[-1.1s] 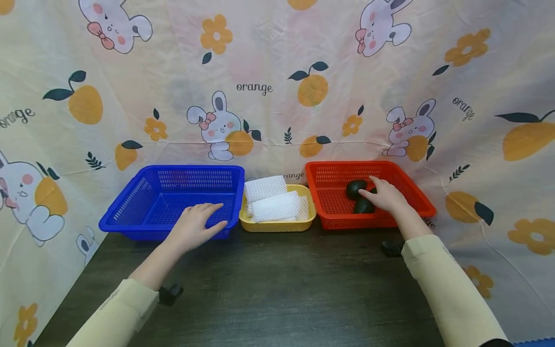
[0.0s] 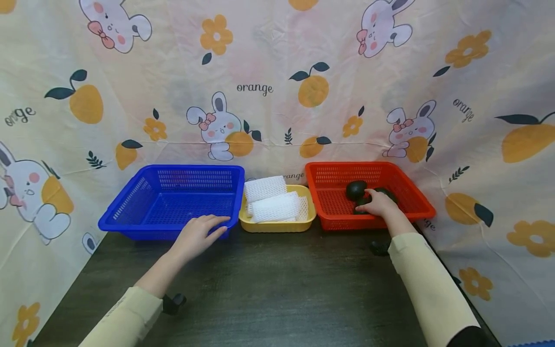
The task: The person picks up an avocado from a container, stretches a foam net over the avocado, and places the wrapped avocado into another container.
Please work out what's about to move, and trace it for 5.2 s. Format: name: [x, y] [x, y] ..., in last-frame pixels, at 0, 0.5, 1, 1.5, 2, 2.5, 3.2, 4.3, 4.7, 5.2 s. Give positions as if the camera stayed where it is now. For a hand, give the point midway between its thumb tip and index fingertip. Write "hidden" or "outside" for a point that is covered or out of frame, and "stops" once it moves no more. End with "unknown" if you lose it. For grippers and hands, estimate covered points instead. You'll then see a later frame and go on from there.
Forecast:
dark green avocado: [362, 204] [362, 204] [361, 205] [363, 204] [362, 204] [361, 201] [357, 194] [342, 196] [335, 204] [326, 215]

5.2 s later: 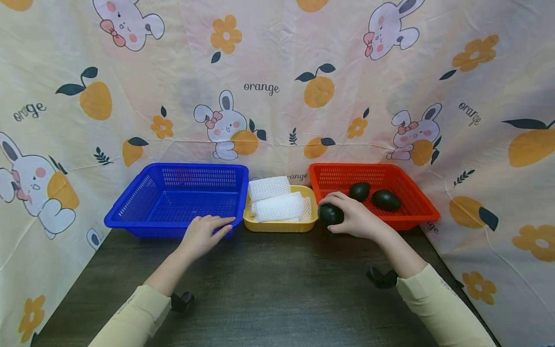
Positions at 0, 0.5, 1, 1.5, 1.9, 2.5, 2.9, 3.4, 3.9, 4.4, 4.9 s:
dark green avocado: [331, 214] [323, 233] [319, 248] [316, 261] [314, 267] [311, 265] [309, 265] stops
right hand: [323, 217] [315, 237] [312, 252] [310, 265] [307, 268] [305, 263] stops

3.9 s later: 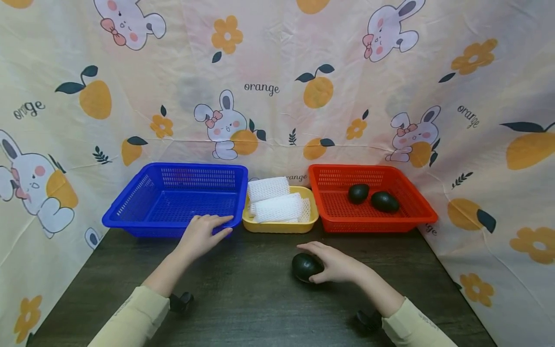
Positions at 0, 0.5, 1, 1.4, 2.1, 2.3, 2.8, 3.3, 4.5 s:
left hand: [232, 225] [233, 224] [234, 224] [233, 225] [234, 224] [234, 222] [244, 200] [256, 192] [268, 202]
right hand: [303, 264] [302, 262] [302, 266] [302, 267] [302, 265] [303, 257] [308, 217] [304, 199] [295, 201]

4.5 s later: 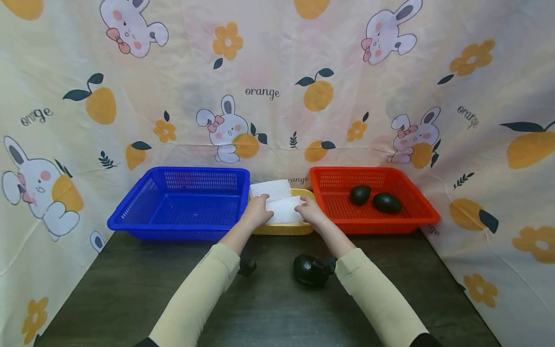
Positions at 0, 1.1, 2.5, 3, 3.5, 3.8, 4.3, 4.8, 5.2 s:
white foam net sleeve: [282, 210] [280, 207] [272, 224] [271, 240] [265, 242] [264, 243] [260, 244] [263, 238] [263, 238]
left hand: [269, 204] [269, 200] [271, 218] [269, 231] [263, 233] [261, 233] [255, 232] [266, 238] [265, 238]
right hand: [296, 203] [299, 196] [293, 209] [290, 222] [287, 233] [283, 240] [283, 246] [279, 241] [277, 237]

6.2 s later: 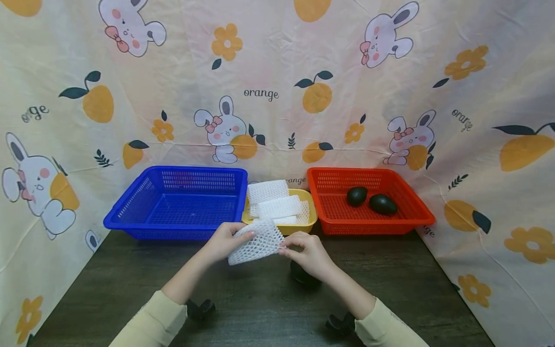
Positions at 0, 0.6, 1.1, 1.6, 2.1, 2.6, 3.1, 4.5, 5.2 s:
dark green avocado: [305, 272] [305, 272] [305, 272] [305, 272] [305, 272] [305, 269] [304, 269] [306, 233] [303, 225]
right hand: [278, 252] [277, 246] [283, 237] [293, 244] [296, 257] [296, 263] [296, 263] [303, 228] [304, 218]

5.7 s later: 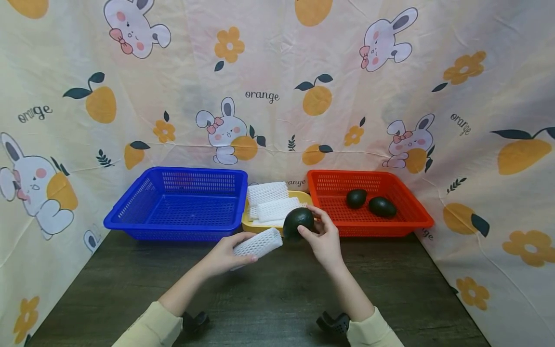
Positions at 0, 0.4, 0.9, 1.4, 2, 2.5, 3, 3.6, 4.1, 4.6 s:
dark green avocado: [299, 224] [294, 225] [293, 225] [288, 229] [285, 231] [283, 234] [281, 236] [278, 238] [275, 239] [272, 242]
right hand: [301, 217] [300, 218] [300, 220] [295, 225] [292, 226] [290, 228] [290, 232] [293, 234] [290, 237] [287, 241]

